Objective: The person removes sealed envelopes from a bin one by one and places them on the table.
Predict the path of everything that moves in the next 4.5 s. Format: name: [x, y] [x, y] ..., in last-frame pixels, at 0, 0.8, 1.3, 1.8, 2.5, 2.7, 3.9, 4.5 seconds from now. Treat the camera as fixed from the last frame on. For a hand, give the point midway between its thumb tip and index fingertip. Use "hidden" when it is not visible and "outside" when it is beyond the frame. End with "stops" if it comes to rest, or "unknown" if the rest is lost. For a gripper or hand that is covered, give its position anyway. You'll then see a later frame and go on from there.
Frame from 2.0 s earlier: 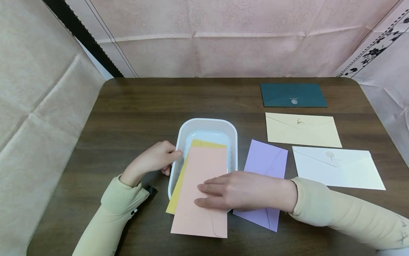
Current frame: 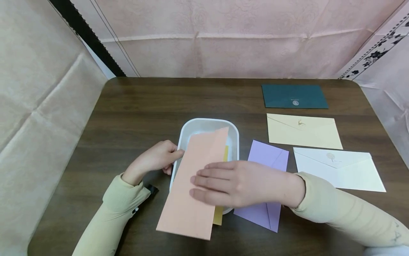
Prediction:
pink envelope: [197, 180] [196, 132] [195, 117] [186, 103] [173, 88] [172, 88] [169, 97] [169, 102]
left hand: [176, 160] [176, 159] [183, 154] [176, 159] stops
right hand: [199, 190] [199, 139] [195, 125] [186, 109] [174, 92] [172, 92] [168, 103] [169, 112]

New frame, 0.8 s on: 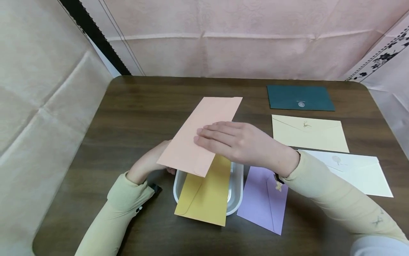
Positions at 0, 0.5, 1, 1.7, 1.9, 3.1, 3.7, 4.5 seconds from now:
pink envelope: [203, 133] [202, 118] [192, 104] [179, 88] [178, 88] [175, 97] [174, 102] [175, 104]
left hand: [180, 159] [187, 154] [181, 159] stops
right hand: [204, 140] [201, 125] [192, 109] [179, 92] [177, 91] [173, 103] [174, 112] [172, 113]

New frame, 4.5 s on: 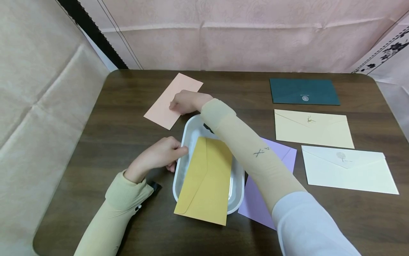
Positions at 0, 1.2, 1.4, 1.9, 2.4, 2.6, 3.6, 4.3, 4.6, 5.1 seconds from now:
yellow envelope: [206, 179] [206, 179] [206, 179] [206, 179] [206, 179] [206, 179] [205, 185] [203, 185] [203, 189] [207, 193]
right hand: [171, 109] [179, 105] [177, 109] [188, 111] [206, 148] [215, 166] [210, 185] [205, 185] [203, 189] [206, 191]

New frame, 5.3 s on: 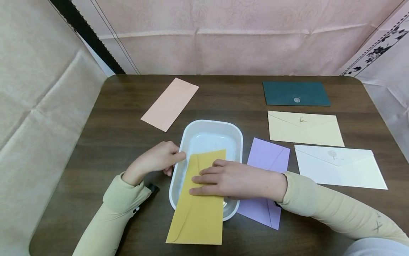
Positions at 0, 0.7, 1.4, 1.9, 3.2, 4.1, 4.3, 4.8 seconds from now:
yellow envelope: [201, 196] [198, 204] [208, 167] [222, 127] [220, 102] [228, 107] stops
right hand: [202, 190] [199, 193] [213, 155] [229, 124] [223, 103] [226, 108] [226, 110] [224, 115]

